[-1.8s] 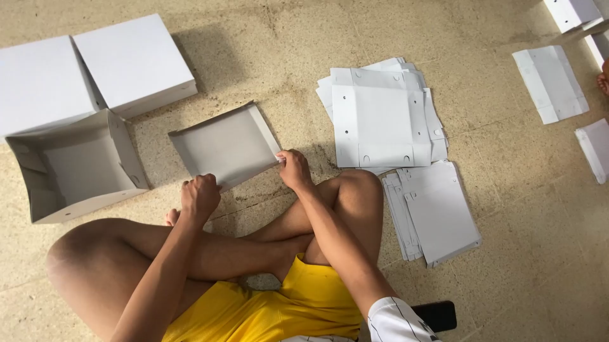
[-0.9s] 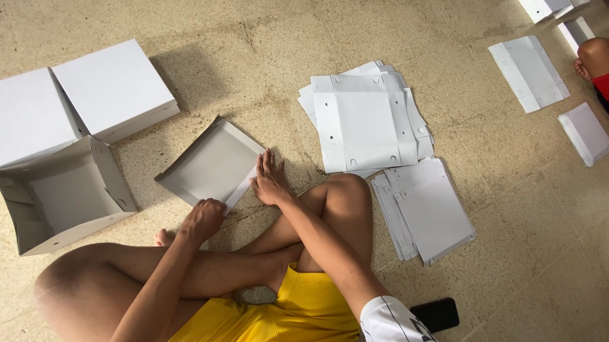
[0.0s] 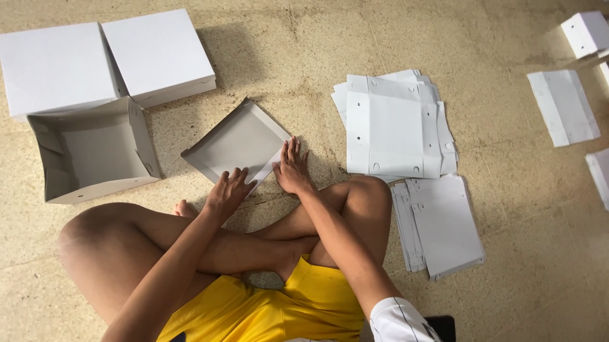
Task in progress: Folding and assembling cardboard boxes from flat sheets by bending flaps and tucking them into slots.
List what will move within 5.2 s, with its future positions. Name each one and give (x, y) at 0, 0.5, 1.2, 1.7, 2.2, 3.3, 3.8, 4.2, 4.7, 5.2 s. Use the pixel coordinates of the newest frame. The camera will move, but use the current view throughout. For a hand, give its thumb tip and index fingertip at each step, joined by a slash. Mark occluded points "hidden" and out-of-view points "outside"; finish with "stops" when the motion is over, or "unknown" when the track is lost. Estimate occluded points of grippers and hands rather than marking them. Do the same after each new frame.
shallow grey and white cardboard box lid: (238, 145) (237, 150) (238, 156) (220, 149) (218, 154) (219, 157) (216, 156) (216, 155) (219, 155) (211, 146)
left hand: (239, 202)/(252, 185) (249, 207)/(260, 186) (254, 210)/(263, 187) (252, 200)/(252, 175) (249, 194)/(254, 173) (246, 195)/(246, 186) (244, 198)/(247, 188) (244, 199)/(248, 186) (246, 196)/(248, 188) (247, 199)/(247, 177)
right hand: (272, 164)/(286, 143) (274, 162)/(284, 139) (272, 162)/(281, 139) (262, 181)/(262, 180) (250, 195)/(255, 199) (263, 129)/(254, 131) (260, 126)/(255, 131) (254, 127)/(252, 127) (263, 152)/(258, 152) (255, 176)/(254, 179)

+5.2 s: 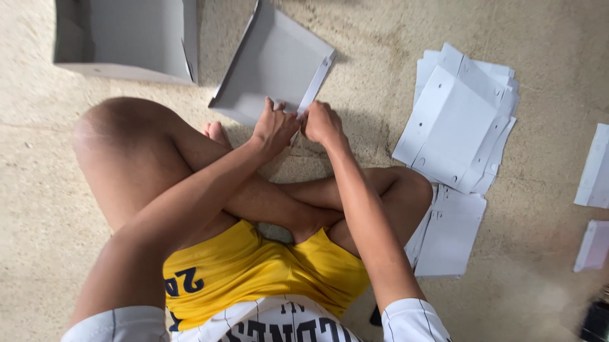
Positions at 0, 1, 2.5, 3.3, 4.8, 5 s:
shallow grey and white cardboard box lid: (271, 66) (296, 90) (302, 85) (302, 85) (307, 88) (311, 89)
left hand: (287, 143)/(296, 119) (287, 151)/(306, 134) (272, 123)/(290, 123) (268, 123)/(284, 122) (256, 114)/(258, 116) (257, 113)/(259, 117)
right hand: (306, 123)/(303, 125) (309, 145)/(310, 144) (354, 140)/(355, 117) (351, 134)/(346, 130) (342, 138)/(340, 136) (342, 138)/(340, 136)

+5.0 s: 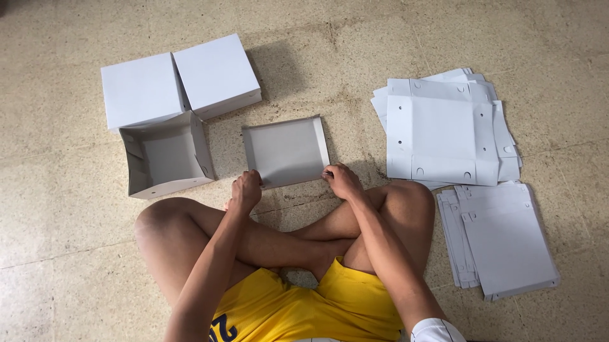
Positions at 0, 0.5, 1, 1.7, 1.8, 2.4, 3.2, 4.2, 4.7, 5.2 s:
shallow grey and white cardboard box lid: (286, 152) (287, 147) (287, 167) (291, 168) (293, 167) (291, 167) (290, 169) (299, 190) (300, 177) (298, 184)
left hand: (257, 185)/(260, 188) (259, 180)/(248, 160) (263, 179)/(255, 180) (248, 160)/(246, 150) (248, 157)/(248, 149) (247, 146)/(246, 144) (242, 147)/(236, 148) (267, 215)/(240, 192) (266, 218)/(249, 193) (226, 193)/(230, 188)
right hand: (323, 177)/(323, 176) (320, 172)/(319, 167) (315, 174)/(329, 177) (331, 169)/(331, 161) (332, 169)/(333, 161) (328, 171)/(333, 160) (330, 167)/(331, 161) (347, 204)/(355, 188) (350, 194)/(350, 184) (344, 192)/(345, 189)

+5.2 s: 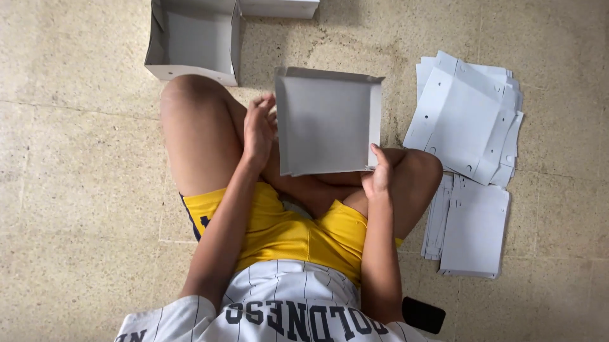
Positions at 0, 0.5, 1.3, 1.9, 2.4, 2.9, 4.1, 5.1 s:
shallow grey and white cardboard box lid: (328, 122) (319, 128) (325, 131) (328, 130) (326, 122) (325, 132) (323, 150) (322, 157)
left hand: (269, 100)/(270, 97) (268, 76)/(272, 81) (281, 84)/(279, 81) (279, 93)/(278, 89) (280, 87)/(268, 79) (273, 78)/(281, 79) (296, 91)/(300, 93) (297, 94)/(297, 91)
right hand: (372, 144)/(371, 142) (365, 148)/(365, 145) (372, 144)/(367, 141) (387, 147)/(378, 139) (378, 150)/(381, 131) (385, 149)/(377, 138) (370, 125)/(373, 127) (375, 129)/(369, 127)

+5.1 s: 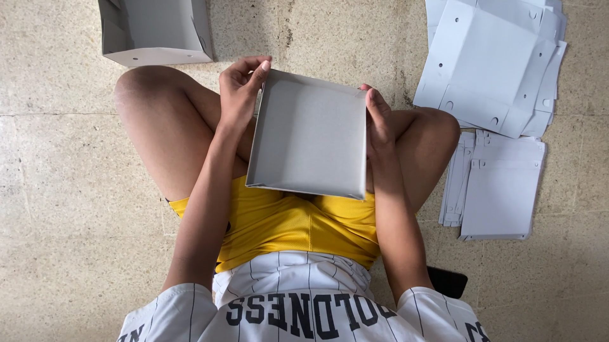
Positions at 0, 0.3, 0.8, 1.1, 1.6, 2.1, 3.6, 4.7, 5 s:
shallow grey and white cardboard box lid: (310, 134) (331, 131) (310, 101) (329, 72) (320, 69) (324, 61) (300, 48) (316, 64) (330, 65)
left hand: (268, 63)/(269, 59) (281, 77)/(285, 74) (244, 58)/(247, 44) (273, 70)/(272, 49) (270, 70)/(271, 58) (277, 81)/(285, 71) (306, 124)/(306, 120) (296, 123)/(302, 114) (303, 128)/(308, 114)
right hand: (371, 93)/(364, 90) (377, 89)/(368, 81) (364, 98)/(357, 75) (374, 90)/(380, 75) (351, 98)/(376, 73) (363, 92)/(371, 78) (308, 118)/(305, 122) (315, 118)/(336, 99) (329, 121)/(335, 105)

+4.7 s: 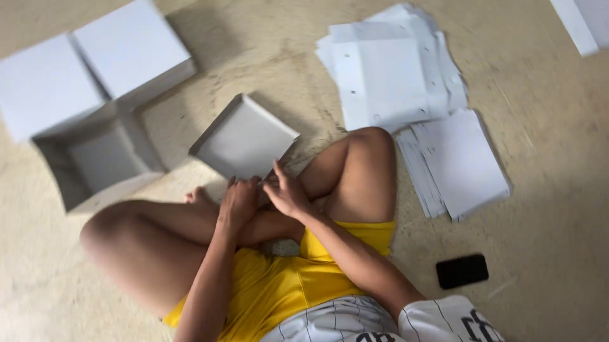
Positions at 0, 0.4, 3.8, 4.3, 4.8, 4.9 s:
right hand: (264, 182)/(276, 158) (277, 179)/(278, 163) unknown

